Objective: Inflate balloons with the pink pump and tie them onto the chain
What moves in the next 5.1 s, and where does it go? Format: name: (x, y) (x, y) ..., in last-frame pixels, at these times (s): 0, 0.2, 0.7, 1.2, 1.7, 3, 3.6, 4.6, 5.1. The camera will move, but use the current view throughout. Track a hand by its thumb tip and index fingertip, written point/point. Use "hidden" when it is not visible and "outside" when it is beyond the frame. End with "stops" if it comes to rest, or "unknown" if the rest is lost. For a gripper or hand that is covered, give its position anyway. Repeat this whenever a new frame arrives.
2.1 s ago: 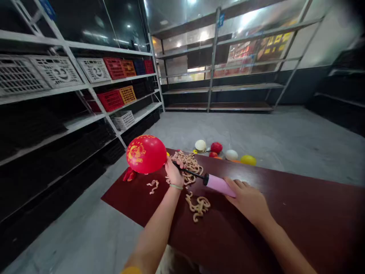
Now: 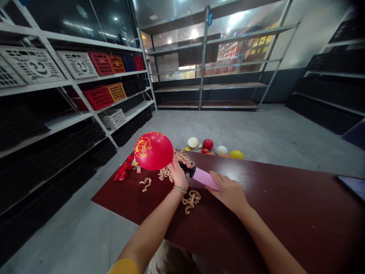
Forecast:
red balloon with gold print: (153, 151) (143, 151) (140, 141) (192, 141) (199, 144) (229, 162) (243, 155) (198, 146) (198, 149)
pink hand pump: (204, 178) (209, 176) (211, 175) (208, 178) (209, 178) hidden (213, 178) stops
left hand: (177, 157)/(181, 162) (167, 154)/(171, 158) (161, 152)/(165, 155) (196, 165)/(194, 173) (199, 167)/(196, 175) (224, 188)/(213, 192) (210, 168)/(204, 180) (185, 161)/(184, 162) (180, 159)/(179, 161)
right hand: (209, 185)/(209, 174) (215, 183)/(215, 172) (215, 182)/(218, 170) (213, 184)/(213, 170) (214, 183)/(215, 169) (219, 185)/(208, 172) (226, 172)/(215, 169) (196, 174)/(181, 167) (184, 192)/(180, 190)

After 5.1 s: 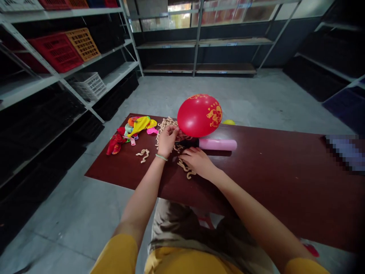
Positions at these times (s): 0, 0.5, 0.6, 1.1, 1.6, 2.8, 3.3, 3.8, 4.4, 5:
red balloon with gold print: (200, 116) (198, 118) (196, 118) (200, 120) (201, 127) (189, 102) (186, 113) stops
curly beige string: (186, 161) (195, 151) (198, 146) (195, 113) (173, 110) (181, 130) (186, 126) (190, 123) (189, 124) (186, 132)
left hand: (179, 128)/(178, 130) (182, 130)/(181, 132) (183, 130)/(182, 132) (184, 131)/(183, 133) (183, 131)/(183, 131) (177, 128)/(176, 128) (174, 125)/(174, 129) (182, 129)/(185, 125) (187, 131)/(187, 134) (191, 136)/(187, 141)
right hand: (184, 160)/(180, 158) (201, 138)/(196, 139) (203, 131)/(198, 132) (203, 83)/(199, 89) (181, 93)/(178, 95) (189, 126)/(186, 128) (196, 122)/(194, 122) (199, 114)/(197, 115) (195, 111)/(193, 111) (181, 124)/(182, 123)

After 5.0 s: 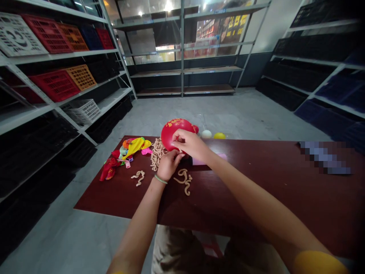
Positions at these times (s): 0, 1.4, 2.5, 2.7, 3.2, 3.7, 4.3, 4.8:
red balloon with gold print: (177, 134) (181, 137) (179, 134) (186, 138) (183, 137) (179, 136) stops
left hand: (184, 154)/(181, 159) (180, 152)/(182, 159) (178, 148)/(177, 152) (182, 150)/(180, 153) (186, 157)/(184, 157) (182, 156)/(182, 156) (183, 154)/(182, 153) (185, 157)/(184, 155)
right hand: (173, 144)/(174, 143) (187, 157)/(186, 158) (192, 150)/(189, 154) (191, 150)/(187, 148) (190, 154)/(184, 152) (188, 157)/(186, 159) (188, 154)/(185, 153) (187, 155)/(185, 155)

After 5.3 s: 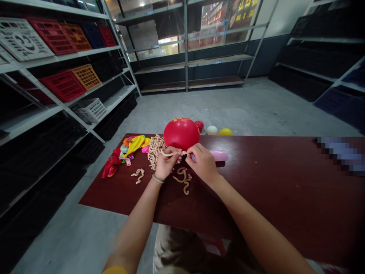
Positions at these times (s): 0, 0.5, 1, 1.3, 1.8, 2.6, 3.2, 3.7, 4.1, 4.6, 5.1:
red balloon with gold print: (181, 135) (182, 134) (185, 133) (188, 133) (186, 122) (185, 122) hidden hidden hidden hidden hidden
pink hand pump: (215, 155) (215, 155) (215, 155) (215, 155) (215, 155) (215, 155) (215, 155) (215, 155) (200, 156) (212, 156) (208, 158)
curly beige string: (177, 153) (175, 150) (175, 150) (173, 149) (173, 144) hidden hidden hidden hidden hidden hidden
small pink balloon: (145, 149) (145, 149) (145, 149) (145, 149) (145, 149) (145, 149) (145, 149) (144, 149) (159, 138) (175, 144) (166, 143)
left hand: (181, 153)/(181, 153) (177, 149)/(177, 151) (177, 148)/(177, 151) (174, 147)/(173, 149) (175, 141)/(175, 141) (159, 155)/(161, 152) (144, 153)/(147, 147) (142, 146)/(145, 146) (158, 137)/(162, 138) (170, 142)/(170, 138) (164, 142)/(165, 137)
right hand: (190, 154)/(188, 157) (187, 155)/(188, 154) (187, 157)/(188, 159) (188, 157)/(189, 159) (191, 153)/(192, 156) (189, 157)/(190, 159) (177, 169)/(175, 169) (180, 161)/(179, 161) (200, 162)/(196, 150) (216, 161)/(213, 151) (211, 165)/(210, 152)

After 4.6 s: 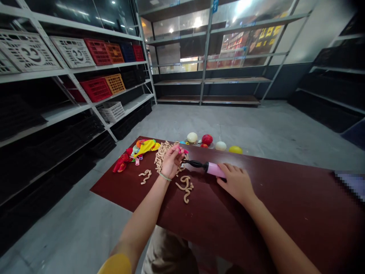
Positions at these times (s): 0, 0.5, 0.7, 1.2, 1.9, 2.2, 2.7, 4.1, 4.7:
pink hand pump: (217, 170) (213, 171) (211, 173) (211, 172) (208, 172) (208, 172) (206, 172) stops
small pink balloon: (182, 151) (175, 150) (175, 148) (177, 147) (177, 149) (177, 150) (176, 150) (174, 151) (171, 150)
left hand: (179, 149)/(179, 146) (173, 149)/(175, 144) (173, 148)/(175, 142) (177, 148)/(177, 144) (179, 148)/(178, 144) (181, 149)/(178, 143) (181, 149)/(173, 145) (180, 149)/(185, 151) (173, 146)/(179, 148)
right hand: (220, 175)/(219, 165) (214, 178)/(215, 165) (213, 178)/(213, 166) (212, 178)/(213, 166) (210, 179)/(212, 167) (210, 178)/(212, 167) (208, 179)/(210, 167) (205, 178)/(208, 166) (204, 178)/(207, 167)

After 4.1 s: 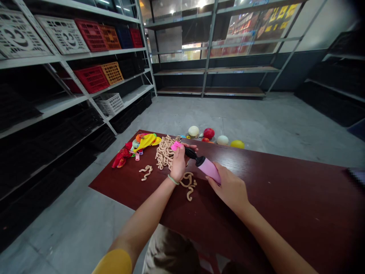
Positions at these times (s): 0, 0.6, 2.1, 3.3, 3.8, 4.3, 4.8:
pink hand pump: (209, 168) (206, 168) (205, 170) (201, 172) (197, 174) (204, 176) (201, 174)
small pink balloon: (176, 146) (174, 146) (172, 146) (169, 150) (145, 145) (139, 140) (159, 142)
left hand: (184, 145)/(188, 146) (176, 142)/(182, 143) (177, 143)/(180, 145) (177, 146)/(180, 152) (155, 139)/(158, 145) (154, 139)/(157, 146) (176, 144)/(180, 151)
right hand: (210, 175)/(213, 163) (208, 176)/(212, 163) (206, 178)/(209, 165) (202, 181)/(205, 168) (206, 184)/(200, 166) (213, 184)/(205, 167) (209, 182)/(204, 166)

